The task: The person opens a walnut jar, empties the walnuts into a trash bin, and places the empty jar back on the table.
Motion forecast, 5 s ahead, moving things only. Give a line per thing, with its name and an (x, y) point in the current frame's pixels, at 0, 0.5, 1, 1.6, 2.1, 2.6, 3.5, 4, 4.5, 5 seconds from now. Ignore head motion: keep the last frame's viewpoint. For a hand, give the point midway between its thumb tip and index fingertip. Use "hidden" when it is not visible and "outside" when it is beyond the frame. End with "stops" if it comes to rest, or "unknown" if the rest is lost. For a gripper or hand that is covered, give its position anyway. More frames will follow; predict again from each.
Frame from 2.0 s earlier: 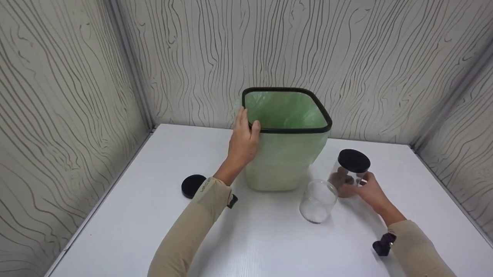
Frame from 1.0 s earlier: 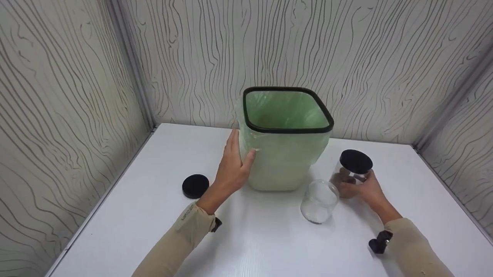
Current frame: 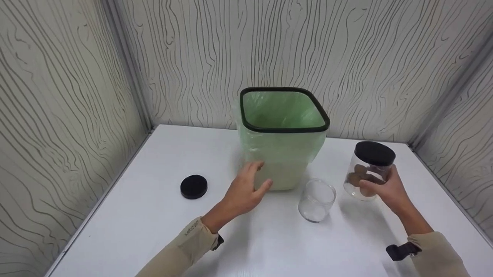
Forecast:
tall clear jar: (368, 173) (359, 184) (339, 200) (320, 211) (312, 214) (309, 216) (305, 218) (303, 214) (302, 213) (306, 216)
black round jar lid: (374, 153) (357, 160) (329, 179) (302, 194) (290, 199) (286, 198) (282, 201) (281, 196) (280, 195) (283, 200)
walnuts: (363, 178) (359, 189) (342, 207) (325, 214) (312, 217) (308, 219) (305, 223) (302, 217) (301, 216) (307, 220)
left hand: (274, 178) (283, 179) (295, 184) (300, 195) (303, 203) (301, 202) (299, 204) (297, 197) (294, 196) (298, 204)
right hand: (372, 177) (364, 186) (343, 202) (321, 214) (308, 219) (305, 220) stops

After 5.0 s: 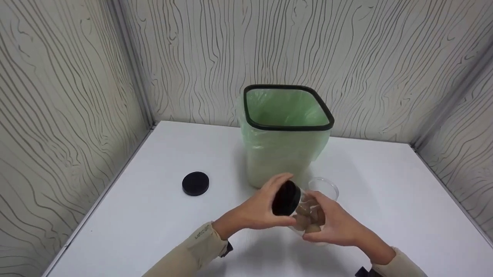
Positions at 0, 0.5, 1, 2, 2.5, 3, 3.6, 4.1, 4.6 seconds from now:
left hand: (301, 203) (302, 210) (302, 206) (300, 198) (303, 216) (304, 215) (302, 208) (302, 205) (304, 218)

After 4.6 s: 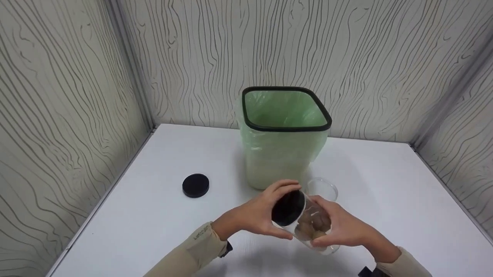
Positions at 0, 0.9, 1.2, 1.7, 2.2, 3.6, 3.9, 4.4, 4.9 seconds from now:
tall clear jar: (311, 223) (308, 216) (307, 213) (308, 210) (309, 207) (316, 192) (317, 191) (318, 186) (317, 183)
black round jar lid: (288, 208) (285, 203) (284, 199) (283, 197) (276, 198) (249, 206) (244, 207) stops
walnuts: (313, 226) (310, 220) (309, 216) (311, 214) (314, 211) (323, 200) (323, 198) (323, 192) (322, 191)
left hand: (303, 218) (302, 213) (301, 208) (301, 205) (294, 205) (262, 215) (258, 218) stops
right hand: (310, 225) (307, 224) (307, 221) (309, 220) (312, 217) (321, 204) (322, 203) (325, 198) (323, 195)

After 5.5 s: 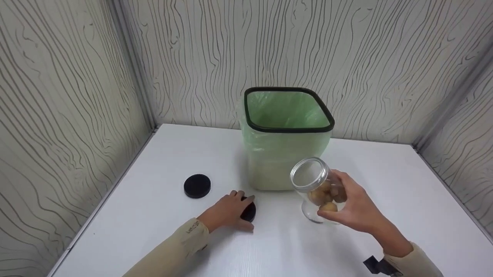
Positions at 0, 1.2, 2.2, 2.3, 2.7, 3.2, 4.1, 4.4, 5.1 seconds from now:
tall clear jar: (320, 186) (324, 185) (342, 158) (344, 154) (353, 136) (352, 117) (354, 110) (351, 105) (341, 101)
walnuts: (325, 194) (331, 193) (347, 165) (350, 160) (359, 143) (359, 127) (358, 116) (354, 115) (327, 112)
left hand: (260, 219) (255, 131) (264, 120) stops
right hand: (326, 198) (330, 196) (348, 169) (351, 165) (360, 147) (363, 129) (364, 119) (360, 113) (352, 104)

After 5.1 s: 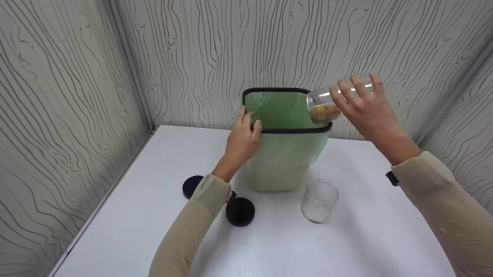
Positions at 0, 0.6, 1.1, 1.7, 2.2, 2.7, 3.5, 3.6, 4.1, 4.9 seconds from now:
tall clear jar: (339, 102) (335, 100) (334, 100) (337, 100) (346, 106) (357, 111) (366, 135) (367, 138) (368, 157) (358, 179)
walnuts: (325, 112) (316, 114) (304, 123) hidden hidden hidden hidden hidden hidden hidden
right hand: (350, 104) (345, 106) (347, 105) (348, 104) (360, 116) (367, 125) (372, 144) (373, 146) (374, 165) (367, 185)

